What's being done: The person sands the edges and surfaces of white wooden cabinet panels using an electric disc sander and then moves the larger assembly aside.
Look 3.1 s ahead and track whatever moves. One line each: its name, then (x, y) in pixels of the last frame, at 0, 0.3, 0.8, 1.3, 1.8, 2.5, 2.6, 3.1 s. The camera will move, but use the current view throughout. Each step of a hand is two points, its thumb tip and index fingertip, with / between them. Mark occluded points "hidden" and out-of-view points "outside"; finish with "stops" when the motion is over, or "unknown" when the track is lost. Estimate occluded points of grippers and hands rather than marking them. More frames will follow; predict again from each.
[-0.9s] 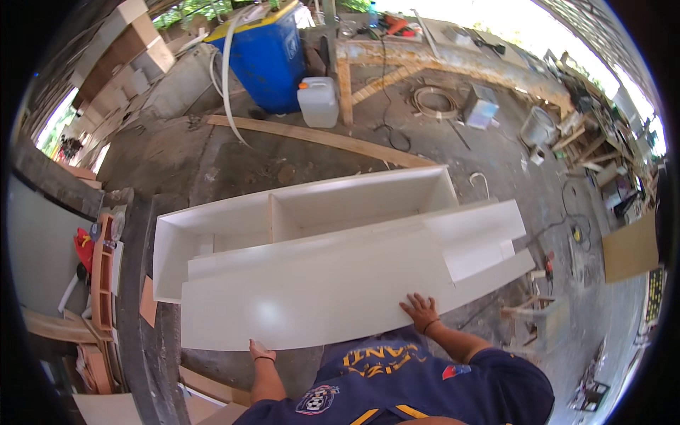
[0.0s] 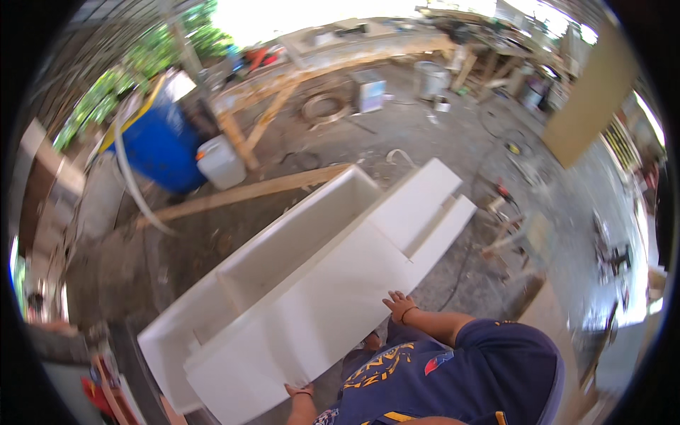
left hand: (284, 381)/(291, 372) (306, 342)/(318, 337) (365, 335)/(358, 335) (432, 300)/(420, 300) (441, 245)/(433, 248) (467, 172)/(455, 179) (461, 164)/(451, 173) (451, 87)/(445, 98)
right hand: (395, 315)/(385, 301) (416, 332)/(419, 325) (449, 365)/(448, 364) (493, 344)/(490, 344) (497, 313)/(493, 316) (530, 215)/(530, 218) (529, 191)/(529, 191) (498, 185)/(495, 185)

